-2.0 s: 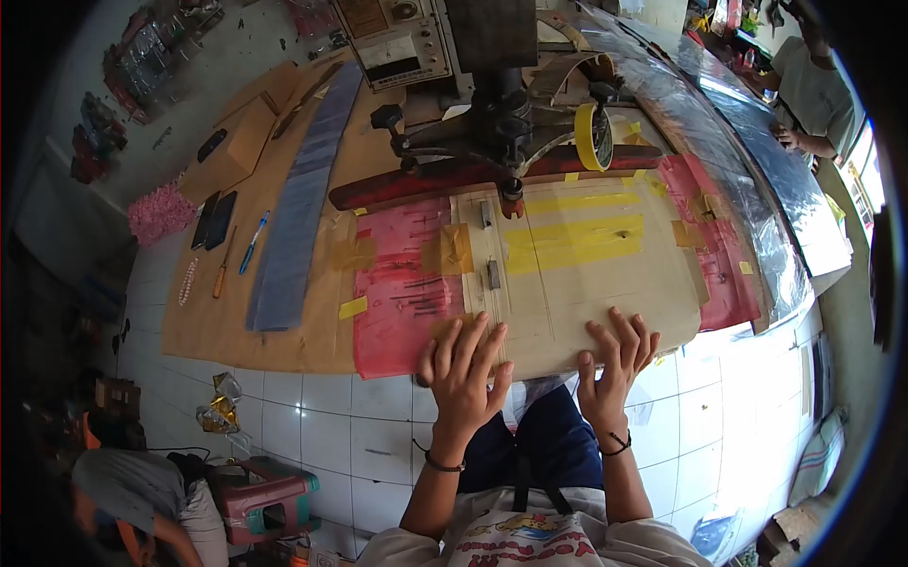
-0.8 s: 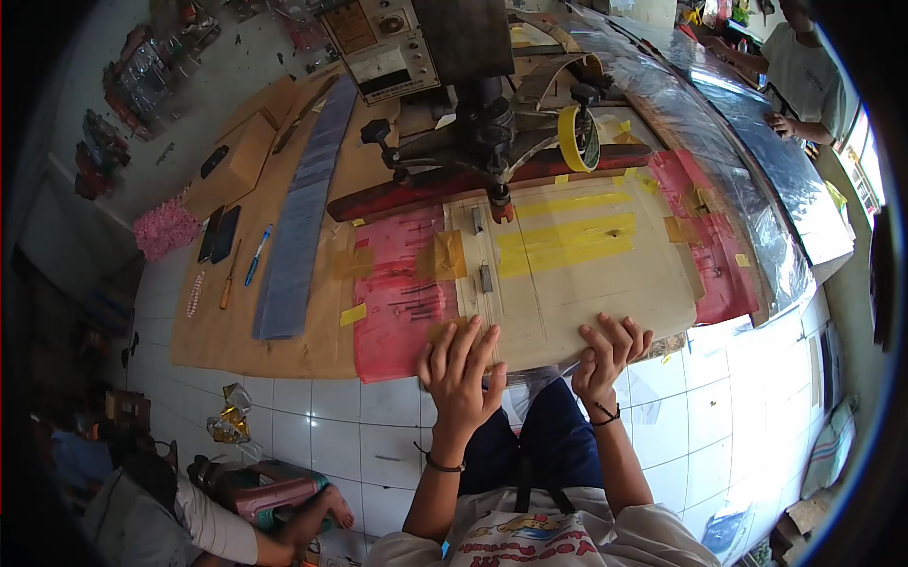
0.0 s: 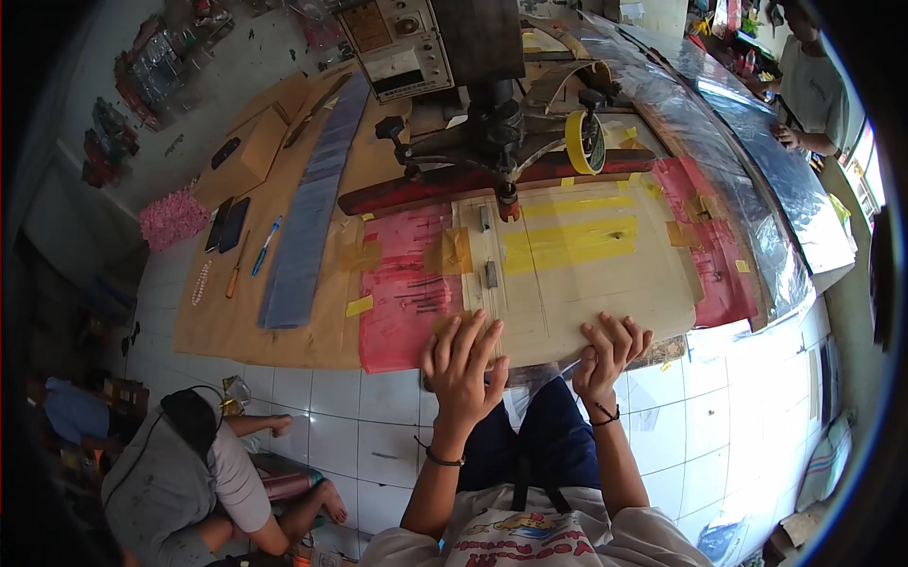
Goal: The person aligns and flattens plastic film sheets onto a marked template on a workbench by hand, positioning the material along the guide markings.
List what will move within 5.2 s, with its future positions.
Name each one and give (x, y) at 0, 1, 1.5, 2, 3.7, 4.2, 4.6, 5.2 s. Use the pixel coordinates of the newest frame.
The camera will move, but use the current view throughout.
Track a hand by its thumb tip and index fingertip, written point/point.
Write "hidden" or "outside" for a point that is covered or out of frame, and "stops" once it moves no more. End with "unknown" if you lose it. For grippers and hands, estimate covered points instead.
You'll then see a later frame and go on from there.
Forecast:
right hand: (586, 346)/(581, 327) (585, 348)/(582, 328) (585, 347)/(583, 327) (586, 347)/(582, 327) (584, 347)/(581, 328) (584, 347)/(582, 328) (584, 347)/(582, 328) (588, 316)/(586, 296)

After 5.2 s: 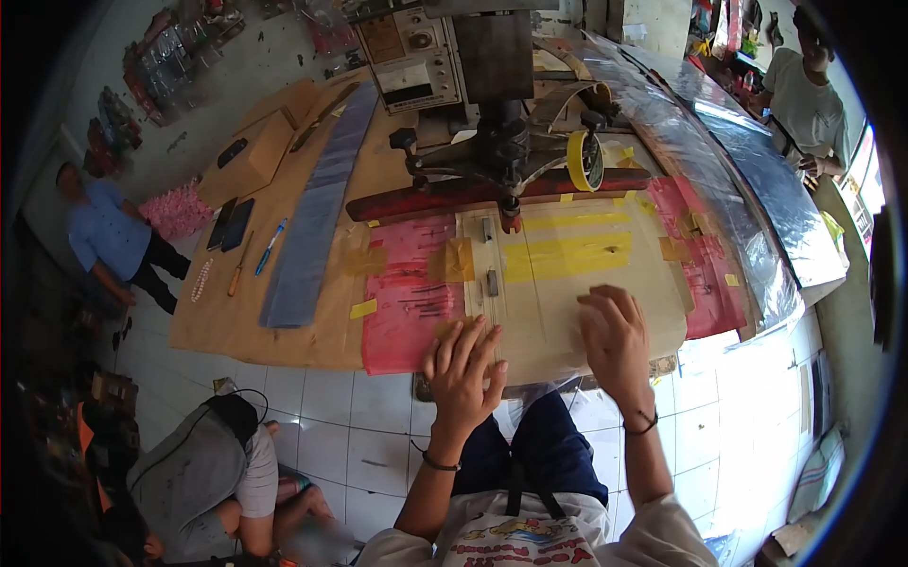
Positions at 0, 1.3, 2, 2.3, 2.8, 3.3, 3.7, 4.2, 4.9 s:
clear plastic film sheet: (536, 326) (540, 330) (536, 335) (538, 337) (545, 337) (579, 344) (686, 260) (693, 203) (767, 235)
left hand: (503, 361)/(497, 329) (509, 297)/(499, 255) (508, 293)/(498, 255) (507, 293)/(498, 258) (564, 284)/(557, 248) (598, 293)/(593, 283) (820, 142)/(811, 129) unknown
right hand: (584, 323)/(583, 304) (523, 264)/(520, 225) (528, 265)/(523, 225) (559, 277)/(556, 238) (557, 356)/(557, 316) (561, 384)/(617, 356) (575, 374)/(607, 348) (618, 432)/(610, 436) (808, 367)/(797, 388)

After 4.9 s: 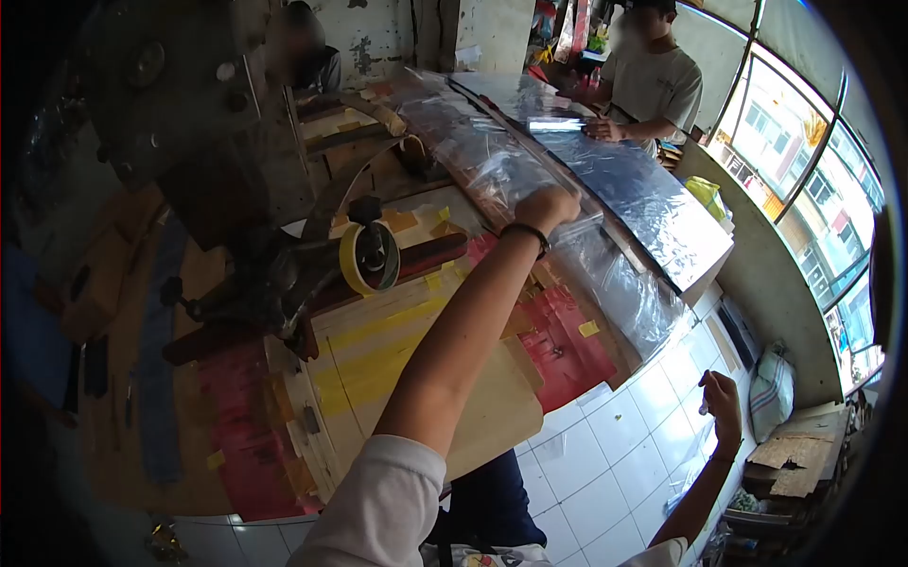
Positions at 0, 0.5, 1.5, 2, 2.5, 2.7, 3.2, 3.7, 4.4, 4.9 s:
clear plastic film sheet: (624, 276) (620, 270) (598, 246) (581, 237) (555, 244) (535, 230) stops
left hand: (577, 189)/(556, 189) (567, 206)/(547, 179) (553, 184)/(533, 175) (563, 177)/(550, 173) (596, 371)/(594, 358) (455, 522)/(450, 502) (180, 451)/(163, 435) (147, 425)/(157, 427) (153, 433)/(156, 424) (156, 434)/(163, 428)
right hand: (708, 372)/(701, 393) (710, 377)/(702, 394) (684, 343)/(691, 328) (614, 291)/(618, 264) (633, 292)/(632, 271) (630, 292)/(631, 276) (455, 470)/(437, 466) (217, 525)/(212, 516) (166, 438)/(146, 417) (166, 438)/(146, 416)

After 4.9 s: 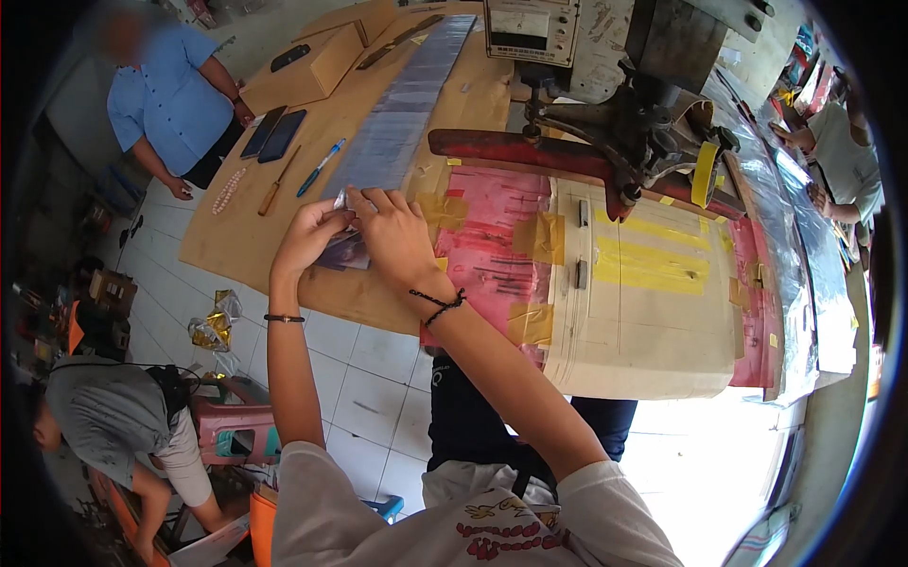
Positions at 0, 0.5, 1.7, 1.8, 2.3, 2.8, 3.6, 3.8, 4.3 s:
clear plastic film sheet: (394, 128) (394, 128) (395, 122) (394, 120) (388, 122) (394, 117) outside outside outside
left hand: (347, 214)/(358, 212) (346, 211)/(357, 210) (338, 198)/(357, 203) (339, 197)/(354, 204) (350, 161)/(332, 169) (344, 138)/(340, 160) unknown
right hand: (364, 222)/(352, 188) (365, 223)/(354, 190) (360, 218)/(360, 207) (361, 221)/(359, 209) (351, 232)/(365, 227) (348, 238)/(362, 235) (344, 256)/(346, 227) stops

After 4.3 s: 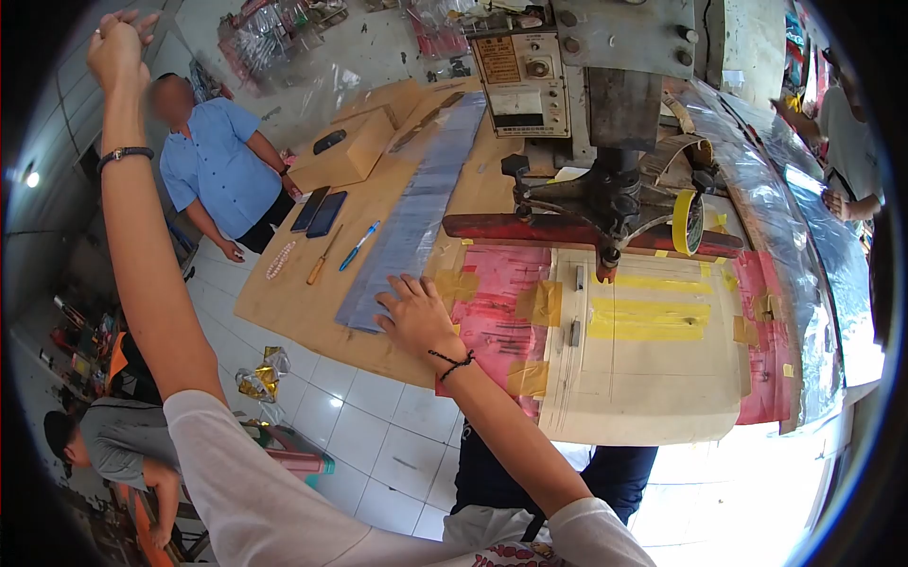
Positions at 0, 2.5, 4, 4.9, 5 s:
clear plastic film sheet: (312, 99) hidden (657, 429) (620, 403) (621, 406)

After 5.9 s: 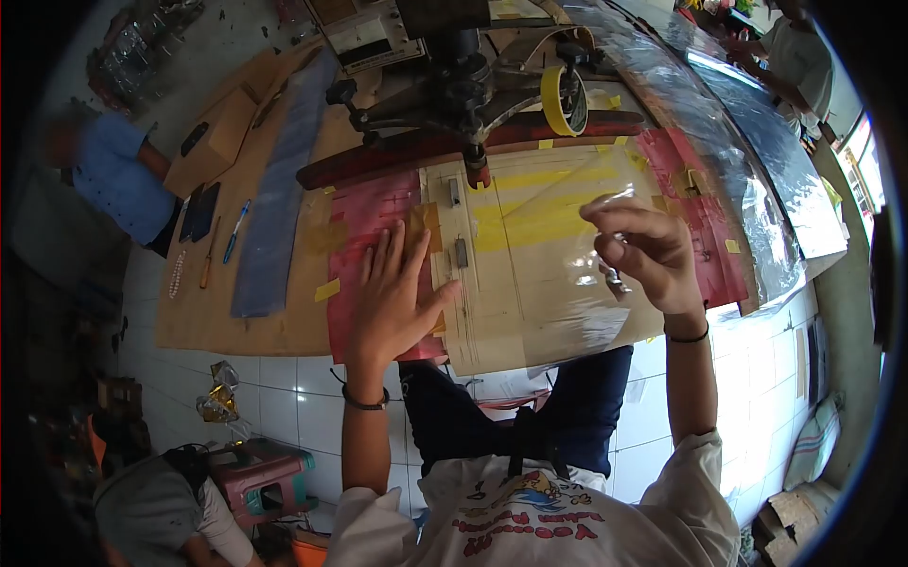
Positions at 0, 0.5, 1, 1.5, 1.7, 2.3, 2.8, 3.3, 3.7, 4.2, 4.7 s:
clear plastic film sheet: (570, 305) (537, 301) (534, 309) (529, 288) (523, 288) (526, 287) (518, 290) stops
left hand: (451, 283)/(418, 232) (500, 295)/(494, 235) (496, 292)/(476, 230) (513, 267)/(499, 195) (490, 252)/(483, 197) (503, 264)/(466, 193) (495, 260)/(465, 194) (503, 267)/(473, 196) (503, 258)/(468, 189) (500, 248)/(465, 186) (501, 258)/(477, 192)
right hand: (603, 243)/(581, 216) (576, 248)/(558, 228) (550, 246)/(542, 208) (530, 242)/(520, 195) (520, 242)/(512, 190) (517, 245)/(505, 196) (516, 251)/(500, 202) (520, 252)/(503, 210) (517, 237)/(502, 201) (518, 242)/(503, 201) (517, 232)/(500, 193)

